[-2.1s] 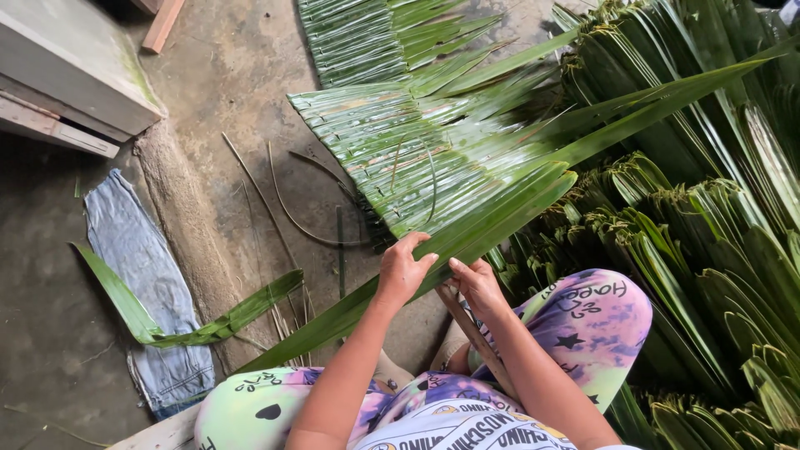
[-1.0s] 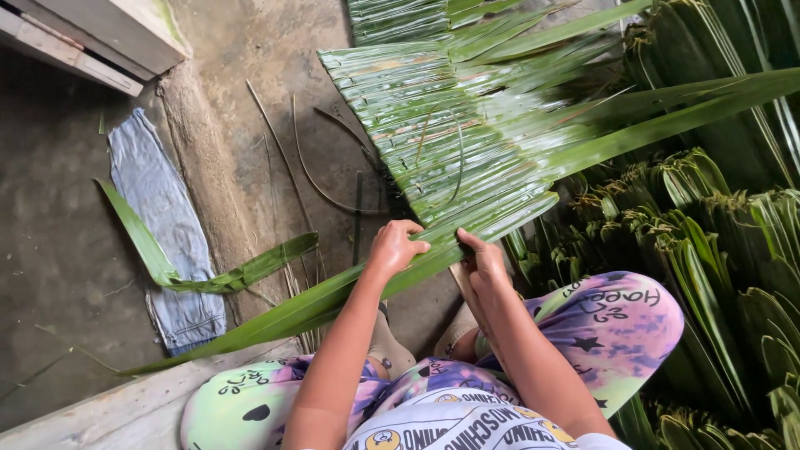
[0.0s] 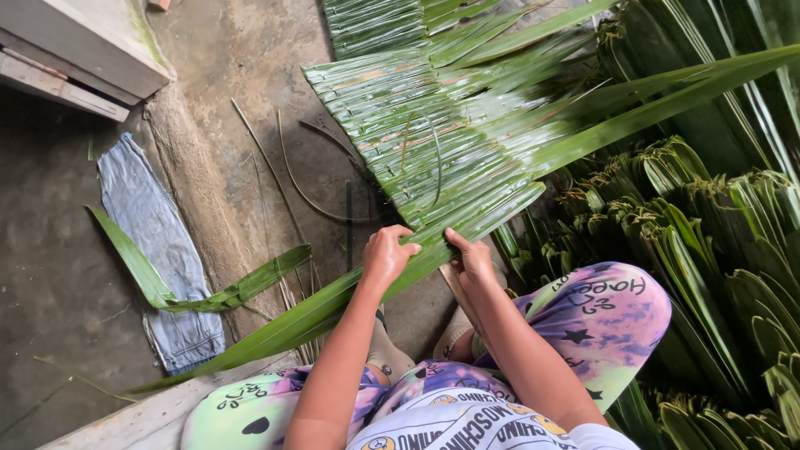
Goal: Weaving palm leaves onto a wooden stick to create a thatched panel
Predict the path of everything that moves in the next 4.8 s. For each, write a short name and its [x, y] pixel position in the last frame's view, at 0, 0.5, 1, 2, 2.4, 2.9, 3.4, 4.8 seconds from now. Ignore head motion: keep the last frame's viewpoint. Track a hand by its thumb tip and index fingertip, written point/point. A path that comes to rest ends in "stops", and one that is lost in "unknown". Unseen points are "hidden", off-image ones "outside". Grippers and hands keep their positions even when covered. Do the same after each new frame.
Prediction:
long green palm leaf: [422, 252] [425, 251] [425, 249] [425, 248] [431, 244] [465, 224] [494, 206] [472, 217]
left hand: [417, 251]/[413, 237] [418, 250]/[414, 237] [418, 248]/[414, 236] [419, 250]/[393, 245] [425, 236]/[409, 249] [437, 223]/[428, 226] [435, 229]/[425, 231] [406, 219]/[416, 236]
right hand: [447, 230]/[456, 236] [445, 229]/[454, 236] [442, 227]/[451, 234] [446, 229]/[453, 236] [447, 222]/[452, 229] [453, 223]/[464, 236] [483, 198]/[504, 193] [498, 192]/[510, 210]

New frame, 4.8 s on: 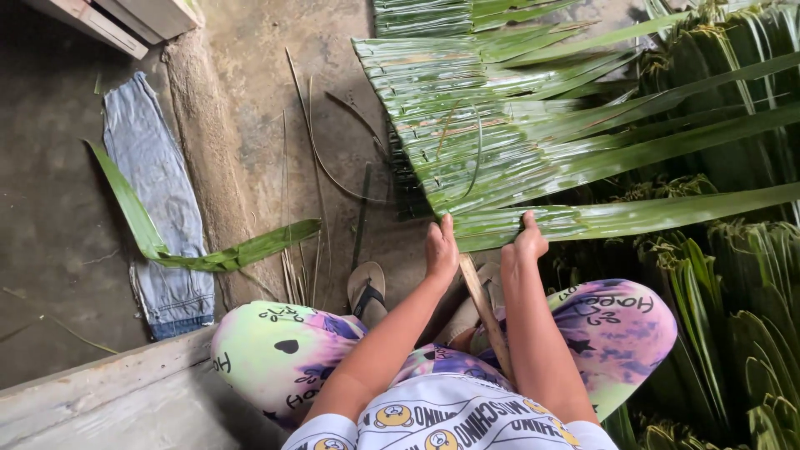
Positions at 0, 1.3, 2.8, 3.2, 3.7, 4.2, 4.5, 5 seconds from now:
thatched palm panel on wooden stick: [450, 131] [454, 143] [455, 153] [449, 135] [444, 136] [436, 146] stops
thin green stitching strip: [479, 156] [479, 156] [479, 156] [479, 156] [473, 171] [472, 220] [478, 228] [484, 238]
left hand: [446, 217]/[449, 235] [460, 215]/[448, 221] [424, 184]/[412, 190] [432, 146]/[416, 134] [433, 144]/[427, 146] [447, 220]/[438, 218] [448, 223]/[438, 219] [448, 227]/[439, 226]
right hand: [533, 205]/[539, 225] [517, 189]/[518, 205] [460, 223]/[469, 238] [467, 212]/[475, 223] [463, 212]/[471, 223] [458, 217]/[464, 228] stops

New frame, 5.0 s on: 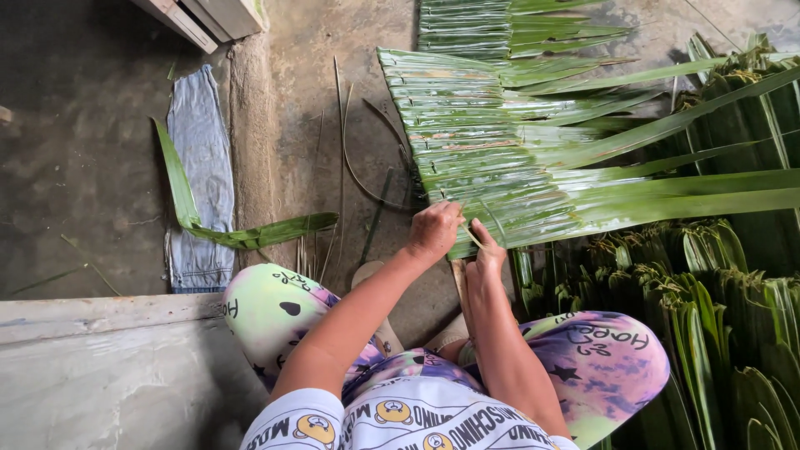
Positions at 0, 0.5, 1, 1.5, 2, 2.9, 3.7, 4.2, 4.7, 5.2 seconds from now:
thin green stitching strip: [495, 225] [496, 250] [475, 231] [465, 230] [461, 225] [465, 229] [470, 228] [497, 304] [472, 253] [481, 280]
left hand: [465, 220]/[456, 217] [468, 222]/[460, 220] [430, 228]/[436, 228] [440, 272]/[441, 258] [443, 259]/[447, 262] [454, 242]/[460, 248] [469, 226]/[470, 226] [619, 409]/[614, 406] [530, 257]/[538, 265] [556, 337]/[557, 340]

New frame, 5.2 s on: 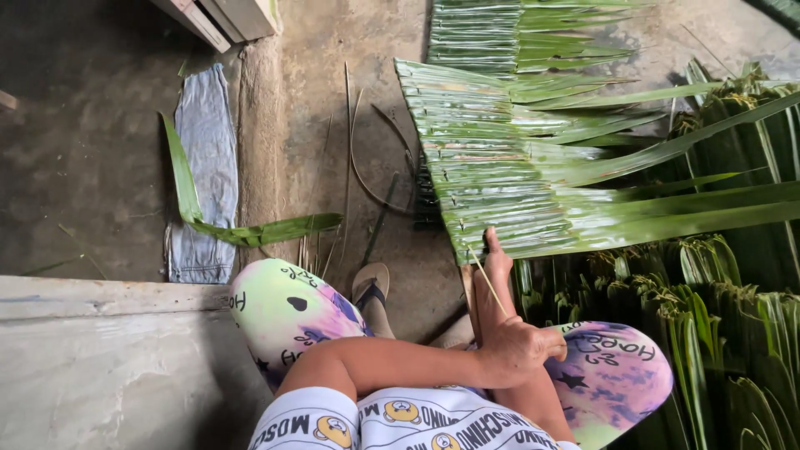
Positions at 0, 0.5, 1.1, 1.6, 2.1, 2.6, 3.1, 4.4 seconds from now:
thatched palm panel on wooden stick: [476, 160] [477, 168] [484, 152] [511, 130] [490, 167] [490, 162] [492, 166] [499, 141]
thin green stitching strip: [491, 290] [567, 167] stops
left hand: [558, 350]/[558, 354] [456, 211]/[429, 206] [457, 217]/[438, 194] [452, 218]/[450, 189] [454, 223]/[442, 201] [455, 220]/[445, 199] [461, 210]/[441, 193] [362, 167]/[364, 143]
right hand: [491, 228]/[487, 234] [493, 237]/[481, 248] [465, 311]/[458, 323] [461, 313]/[458, 327] [464, 302]/[460, 316] [468, 299]/[460, 312] [490, 313]/[500, 298] [663, 358]/[698, 351]

